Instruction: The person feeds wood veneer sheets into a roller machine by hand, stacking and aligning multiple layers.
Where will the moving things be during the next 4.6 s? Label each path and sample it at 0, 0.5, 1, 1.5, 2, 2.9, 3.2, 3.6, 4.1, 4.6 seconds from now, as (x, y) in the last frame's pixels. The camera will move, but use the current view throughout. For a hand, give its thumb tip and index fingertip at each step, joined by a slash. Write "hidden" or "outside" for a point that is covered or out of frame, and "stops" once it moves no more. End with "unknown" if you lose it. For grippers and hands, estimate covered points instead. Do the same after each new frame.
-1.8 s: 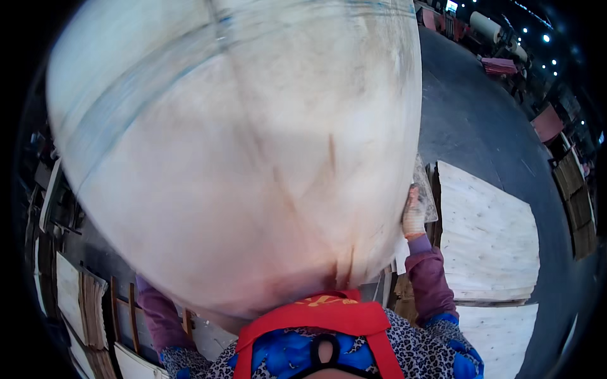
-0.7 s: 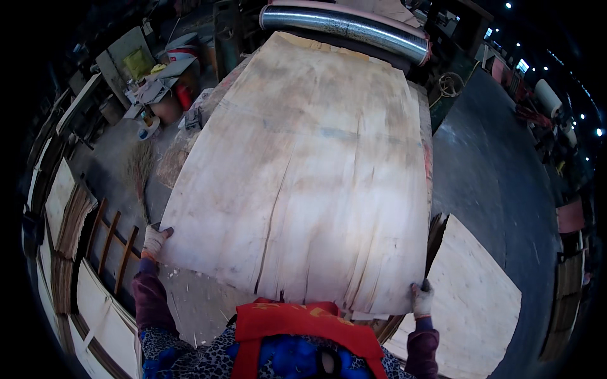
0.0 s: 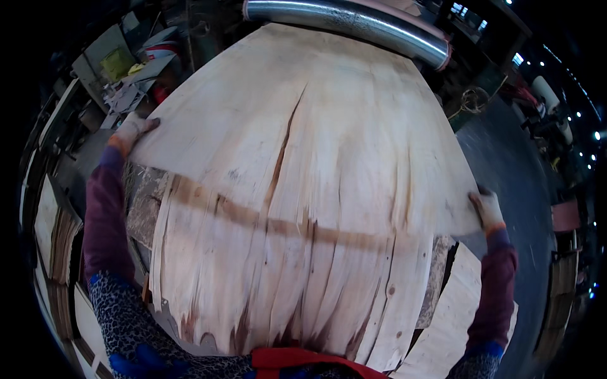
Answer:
large cracked veneer sheet: (318, 118) (347, 76) hidden hidden hidden hidden hidden hidden hidden hidden
ragged brown-streaked veneer sheet: (270, 275) (270, 275) (303, 251) (296, 263) (297, 263) (318, 248) (305, 232) (300, 244) (294, 259) (304, 215)
left hand: (162, 118)/(154, 119) (218, 189)/(213, 174) (277, 306)/(274, 295) (319, 344)/(316, 335) (302, 350)/(302, 342) (297, 358)/(300, 343) (308, 350)/(307, 341) (310, 356)/(307, 349) (196, 327)/(205, 322) (181, 315)/(187, 306)
right hand: (472, 196)/(473, 188) (439, 254)/(438, 247) (417, 339)/(418, 331) (389, 351)/(393, 342) (372, 339)/(366, 330) (381, 331)/(380, 317) (378, 327)/(388, 315) (384, 319)/(391, 307) (395, 321)/(399, 310) (397, 306)/(400, 297)

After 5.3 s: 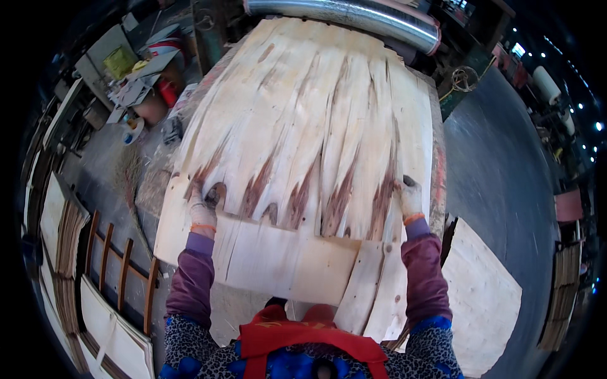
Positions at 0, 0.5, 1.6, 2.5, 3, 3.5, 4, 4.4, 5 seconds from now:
ragged brown-streaked veneer sheet: (308, 118) (318, 73) hidden hidden hidden hidden hidden hidden hidden
narrow knotted veneer strip: (417, 161) (417, 161) (417, 224) (385, 219) (374, 200) (356, 172) (345, 127) (372, 90) hidden
wide pale veneer strip: hidden hidden (389, 223) (272, 192) (254, 165) (232, 134) (242, 108) (285, 67) hidden
gray-stained yellowish veneer sheet: (275, 261) (275, 261) (275, 261) (275, 261) (275, 261) (275, 261) (275, 261) (275, 261) (285, 176)
left hand: (195, 182)/(202, 177) (232, 134)/(236, 138) (383, 291)/(378, 281) (230, 257)/(224, 252) (204, 271)/(197, 263) (160, 209)/(161, 204) (167, 153)/(168, 154) (218, 111)/(210, 107) (199, 240)/(194, 232)
right hand: (396, 181)/(395, 178) (391, 127)/(401, 124) (398, 312)/(401, 310) (402, 315)/(401, 316) (395, 300)/(392, 305) (373, 276)/(368, 282) (369, 212)/(365, 217) (392, 155)/(395, 153) (376, 283)/(372, 277)

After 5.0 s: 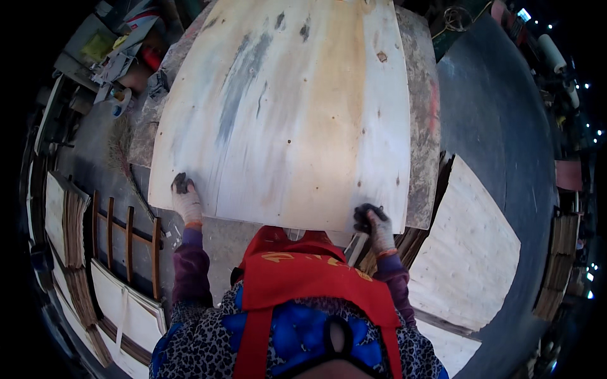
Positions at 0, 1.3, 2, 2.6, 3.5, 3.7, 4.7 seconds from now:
gray-stained yellowish veneer sheet: (270, 104) (259, 130) (248, 141) (280, 101) (277, 34) (271, 29) hidden
left hand: (189, 180)/(184, 174) (209, 220)/(215, 221) (136, 250)/(144, 237) (178, 219)/(179, 215) (170, 79)/(180, 82) (190, 62)/(187, 73) (314, 240)/(316, 212)
right hand: (370, 209)/(365, 204) (356, 128)/(345, 108) (423, 151)/(387, 97) (390, 172)/(388, 164) (373, 74)/(371, 75) (381, 70)/(380, 65) (423, 197)/(420, 194)

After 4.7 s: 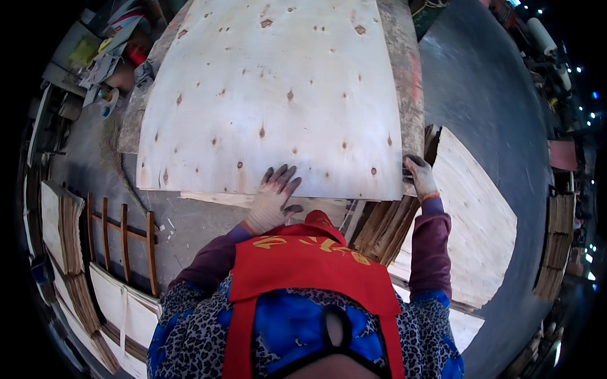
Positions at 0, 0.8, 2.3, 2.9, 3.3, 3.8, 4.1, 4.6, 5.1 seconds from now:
knotty veneer sheets with two oval patches: (275, 90) (279, 77) (140, 103) (230, 56) (265, 75) (257, 62) (265, 62) (270, 83) (270, 83)
left hand: (300, 207)/(299, 177) (304, 196)/(310, 162) (119, 219)/(124, 204) (183, 229)/(181, 213) (191, 200)/(188, 186) (120, 155)/(126, 137) (155, 162)/(160, 149) (186, 186)/(193, 192) (298, 207)/(296, 168)
right hand: (408, 159)/(405, 158) (441, 104)/(411, 99) unknown

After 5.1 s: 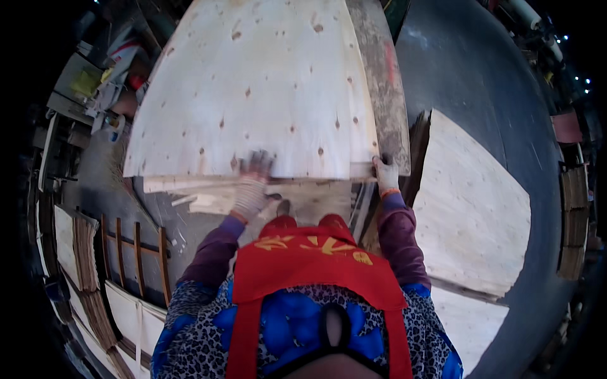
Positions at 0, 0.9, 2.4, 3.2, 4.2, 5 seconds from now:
knotty veneer sheets with two oval patches: (251, 90) (225, 55) (258, 67) (257, 79) (265, 104) (208, 131)
left hand: (279, 197)/(271, 158) (200, 143)/(195, 130) (287, 150)/(267, 121) (261, 181)/(257, 154) (214, 270)/(216, 224) (110, 213)/(109, 200)
right hand: (376, 158)/(376, 158) (226, 150)/(236, 131) (337, 80)/(323, 77) (379, 59)/(352, 65) (398, 57)/(394, 62) (354, 203)/(354, 193)

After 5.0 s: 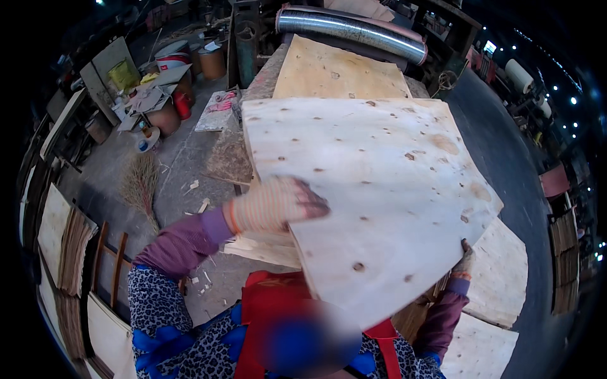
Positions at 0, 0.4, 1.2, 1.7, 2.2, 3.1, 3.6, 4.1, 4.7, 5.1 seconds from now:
knotty veneer sheets with two oval patches: (365, 180) (343, 138) (371, 156) (373, 148) (356, 142) (358, 139) (340, 139) (359, 157) (374, 158) (394, 147)
yellowish knotty veneer sheet: (337, 78) (337, 78) (337, 78) (337, 78) (337, 78) (270, 152) (255, 154) hidden hidden hidden
left hand: (306, 229)/(326, 213) (201, 106)/(199, 116) (367, 218)/(368, 222) (331, 175)/(328, 175) (283, 135)/(276, 138) (254, 157)/(239, 157) (253, 176)/(243, 173) (236, 200)/(238, 200) (311, 232)/(311, 230) (331, 236)/(346, 250)
right hand: (464, 240)/(458, 236) (288, 174)/(279, 171) (449, 251)/(448, 254) (426, 260)/(425, 259) (353, 230)/(350, 228) (384, 244)/(377, 236) (332, 254)/(328, 253) (324, 258)/(318, 260) (443, 245)/(441, 242) (473, 203)/(467, 206)

